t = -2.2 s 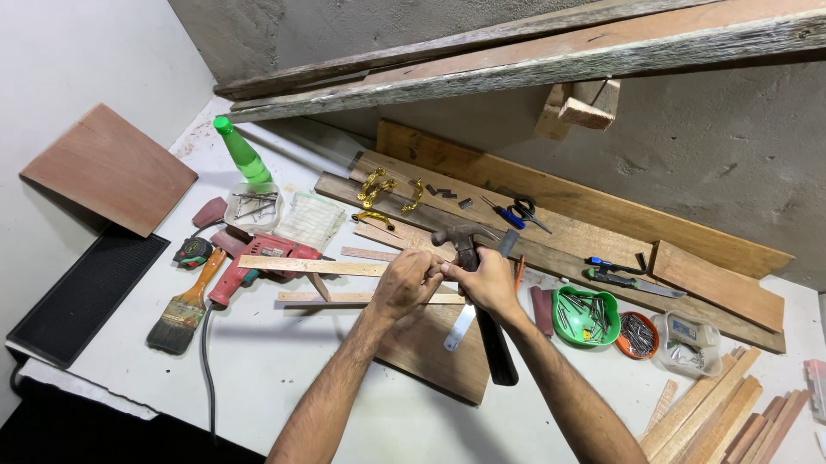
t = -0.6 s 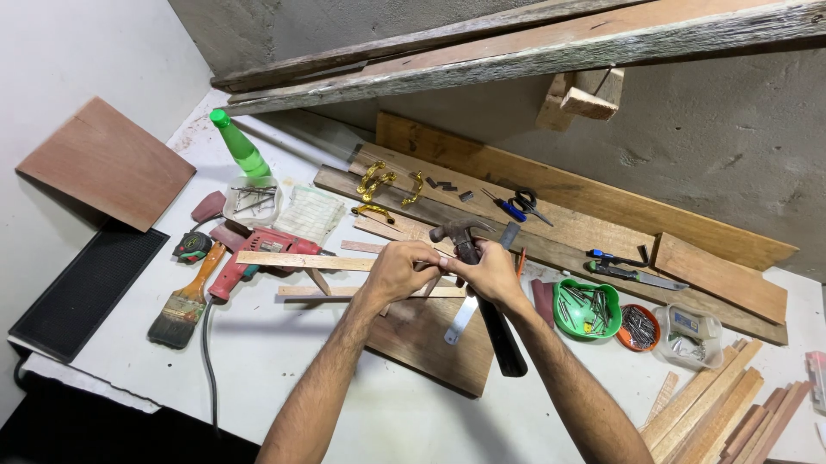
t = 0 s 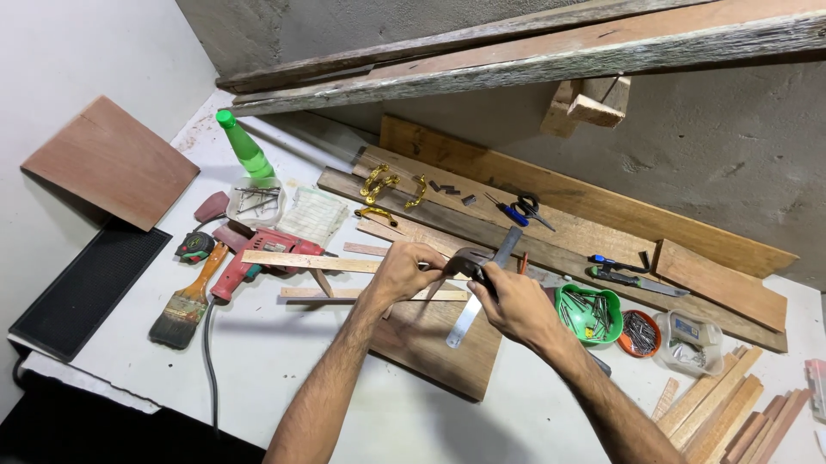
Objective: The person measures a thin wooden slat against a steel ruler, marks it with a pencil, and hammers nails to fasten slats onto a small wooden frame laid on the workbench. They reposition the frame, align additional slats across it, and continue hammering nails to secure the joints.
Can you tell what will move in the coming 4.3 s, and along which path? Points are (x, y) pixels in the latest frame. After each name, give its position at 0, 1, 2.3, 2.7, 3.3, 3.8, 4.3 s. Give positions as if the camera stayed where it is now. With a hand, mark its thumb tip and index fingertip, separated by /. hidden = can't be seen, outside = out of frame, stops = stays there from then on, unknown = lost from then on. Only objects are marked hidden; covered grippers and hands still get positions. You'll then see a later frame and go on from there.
claw hammer with black handle: (506, 294) (510, 296) (519, 310) (503, 310) (482, 299) stops
right hand: (473, 286)/(481, 272) (477, 283)/(489, 280) (485, 275)/(492, 267) (465, 278)/(473, 285) (450, 268)/(451, 271) stops

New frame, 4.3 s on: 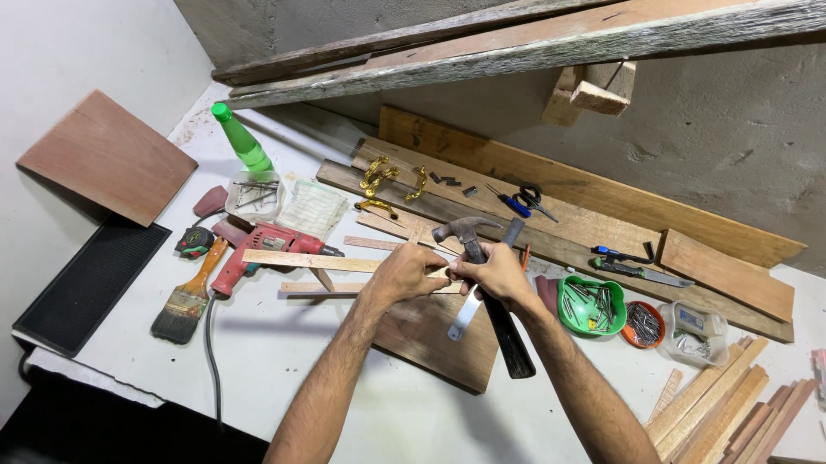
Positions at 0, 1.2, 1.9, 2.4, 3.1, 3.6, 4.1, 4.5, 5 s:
claw hammer with black handle: (492, 291) (510, 301) (511, 302) (516, 305) (530, 308) (528, 309) (530, 314) (532, 313) (520, 272)
right hand: (453, 265)/(456, 268) (480, 295)/(484, 283) (481, 292)/(487, 286) (489, 292)/(494, 274) (491, 285)/(495, 269) (489, 285)/(493, 271) (494, 272)/(502, 280) (495, 274)/(500, 275) (494, 267)/(490, 247)

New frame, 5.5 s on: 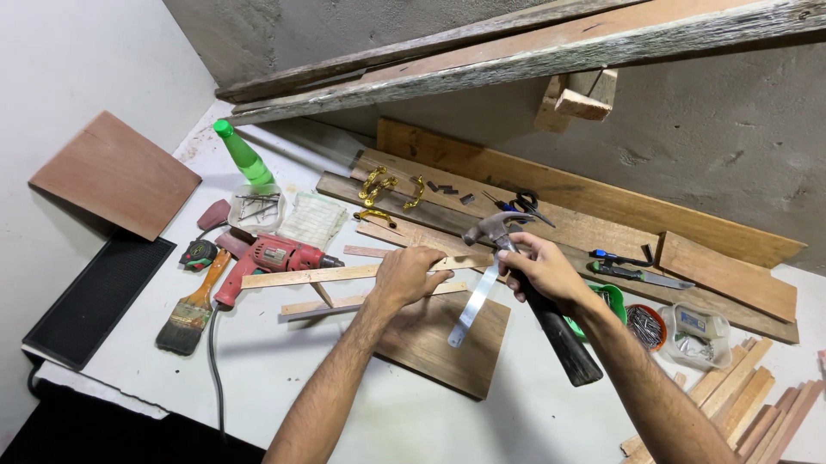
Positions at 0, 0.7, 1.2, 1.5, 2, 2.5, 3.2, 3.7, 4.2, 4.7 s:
claw hammer with black handle: (534, 294) (518, 301) (512, 245) (510, 246) (516, 237) (517, 235) (518, 249) (522, 232) (523, 243) (526, 241)
left hand: (451, 276)/(442, 257) (450, 280)/(426, 268) (450, 280)/(424, 269) (451, 283)/(421, 278) (451, 283)/(421, 278) (452, 287)/(424, 280) (453, 287)/(426, 280) (455, 288)/(429, 278) stops
right hand: (503, 256)/(498, 244) (492, 265)/(486, 259) (474, 239)/(471, 237) (474, 241)/(472, 237) (478, 230)/(476, 233) (480, 230)/(478, 232) (478, 246)/(475, 248) (485, 221)/(489, 236) (485, 238)/(479, 239) (485, 233)/(493, 246)

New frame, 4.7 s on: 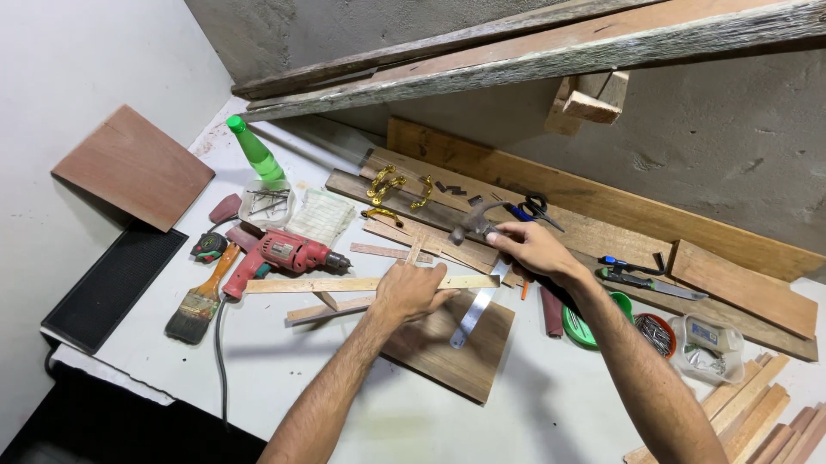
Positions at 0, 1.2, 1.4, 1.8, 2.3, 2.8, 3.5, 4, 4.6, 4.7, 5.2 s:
claw hammer with black handle: (532, 247) (448, 299) (447, 297) (446, 299) (448, 298) (449, 301) (528, 313) (499, 323) (494, 321) (499, 322) (500, 315)
wooden slat frame: (377, 294) (363, 284) stops
left hand: (457, 293)/(433, 278) (420, 272)/(422, 254) (419, 271)/(421, 253) (421, 272)/(422, 254) (424, 274)/(423, 257) (429, 278)/(428, 257) (436, 280)/(434, 265) (435, 284)/(438, 271) stops
right hand: (491, 238)/(498, 252) (428, 282)/(437, 273) (428, 280)/(437, 271) (428, 279)/(438, 272) (429, 278)/(437, 273) (432, 278)/(439, 275) (519, 280)/(516, 276) (471, 296)/(475, 277) (466, 294)/(470, 290) (471, 293)/(473, 284) (473, 284)/(478, 277)

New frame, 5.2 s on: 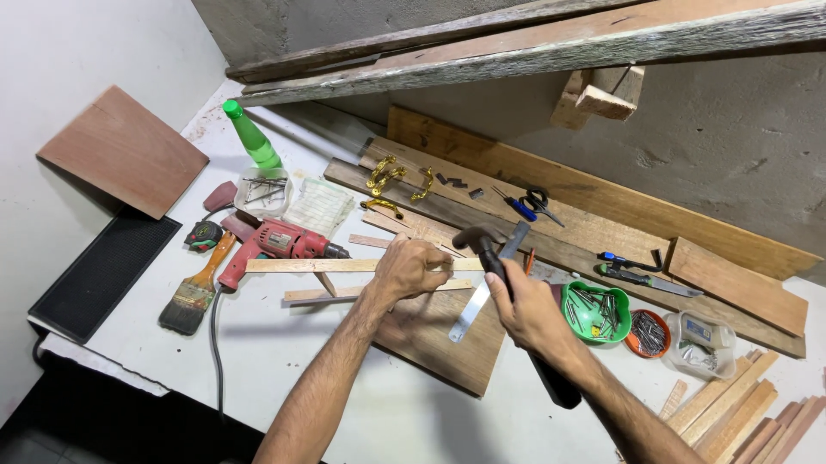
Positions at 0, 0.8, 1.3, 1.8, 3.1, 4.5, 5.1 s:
claw hammer with black handle: (516, 309) (519, 312) (538, 305) (551, 291) (518, 327) (520, 355) (518, 356)
wooden slat frame: (376, 278) (382, 278) (374, 282) (395, 296) (446, 303) (454, 316) (451, 308)
left hand: (448, 272)/(448, 264) (454, 276)/(453, 263) (448, 269)/(445, 255) (449, 242)/(442, 236) (436, 272)/(421, 260) (421, 283)/(416, 271) (416, 303)/(400, 282)
right hand: (490, 277)/(493, 270) (491, 286)/(492, 285) (511, 274)/(510, 272) (528, 264)/(538, 256) (502, 300)/(513, 306) (504, 331)/(519, 327) (510, 328)/(516, 338)

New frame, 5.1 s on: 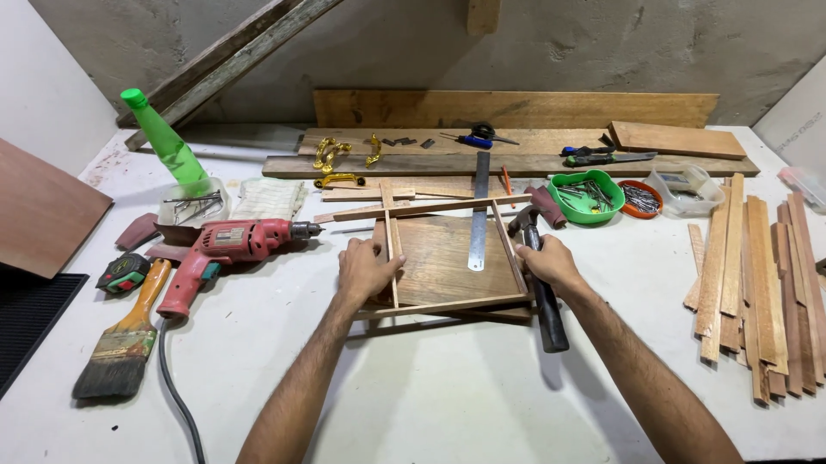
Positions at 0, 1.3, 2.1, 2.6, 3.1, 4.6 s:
claw hammer with black handle: (539, 273) (606, 271) (605, 301) stops
wooden slat frame: (445, 255) (441, 257) (433, 259) (440, 252) (446, 254) (465, 244)
short flat wooden slat: (392, 227) (392, 227) (392, 227) (392, 227) (392, 227) (354, 227)
left hand: (404, 263)/(376, 254) (482, 304)/(472, 288) (364, 243)/(361, 244) (376, 237)/(369, 236) (384, 232)/(375, 233) (357, 226)/(344, 219)
right hand: (518, 248)/(527, 260) (582, 267)/(591, 258) (496, 257)/(508, 242) (499, 244)/(506, 236) (502, 249)/(510, 248) (459, 303)/(457, 290)

